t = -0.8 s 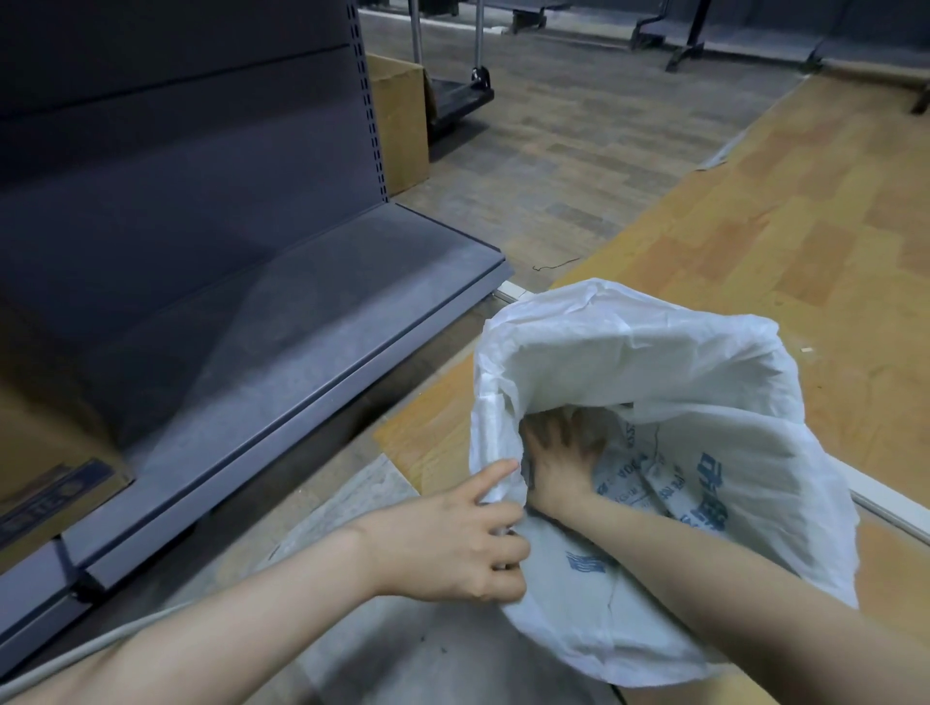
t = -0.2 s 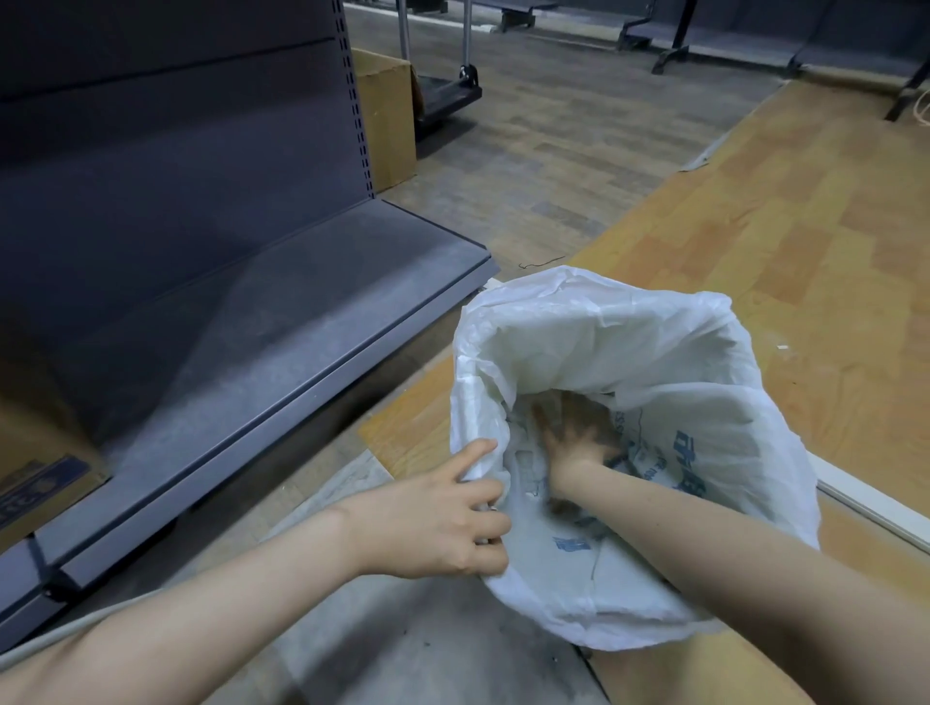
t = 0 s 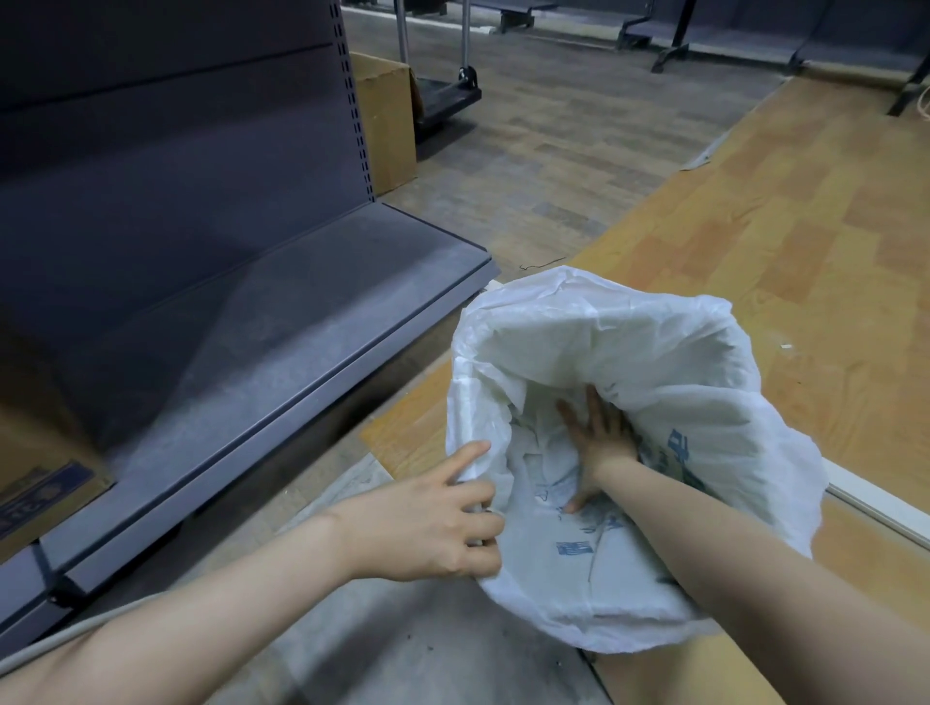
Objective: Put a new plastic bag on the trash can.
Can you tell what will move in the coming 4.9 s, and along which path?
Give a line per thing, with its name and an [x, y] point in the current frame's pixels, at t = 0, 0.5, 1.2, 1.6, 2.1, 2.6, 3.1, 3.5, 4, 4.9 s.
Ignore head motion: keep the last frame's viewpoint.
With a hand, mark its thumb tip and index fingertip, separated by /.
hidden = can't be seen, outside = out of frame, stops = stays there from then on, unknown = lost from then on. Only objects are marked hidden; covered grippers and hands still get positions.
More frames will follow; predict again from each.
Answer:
white plastic bag with blue print: [636, 436] [611, 422] [643, 484] [600, 458] [576, 417] [532, 391] [506, 373] [492, 375] [522, 370] [531, 326]
pale green trash can: [625, 462] [614, 456] [634, 491] [596, 466] [571, 434] [528, 411] [498, 403] [487, 405] [517, 410] [525, 371]
left hand: [479, 511]/[464, 533] [475, 501]/[476, 528] [563, 424]/[547, 338] [463, 336]/[466, 346] [428, 332]/[426, 355] [384, 347]/[405, 333] [377, 343]/[388, 358] [386, 354]/[408, 366] [417, 341]/[399, 385] [422, 305]/[431, 332]
right hand: [567, 500]/[562, 400] [545, 467]/[560, 421] [536, 336]/[563, 332] [564, 327]/[542, 279] [643, 335]/[677, 347] [643, 348]/[656, 353] [585, 401]/[594, 373] [585, 398]/[584, 406] [640, 328]/[720, 339] [631, 339]/[614, 325]

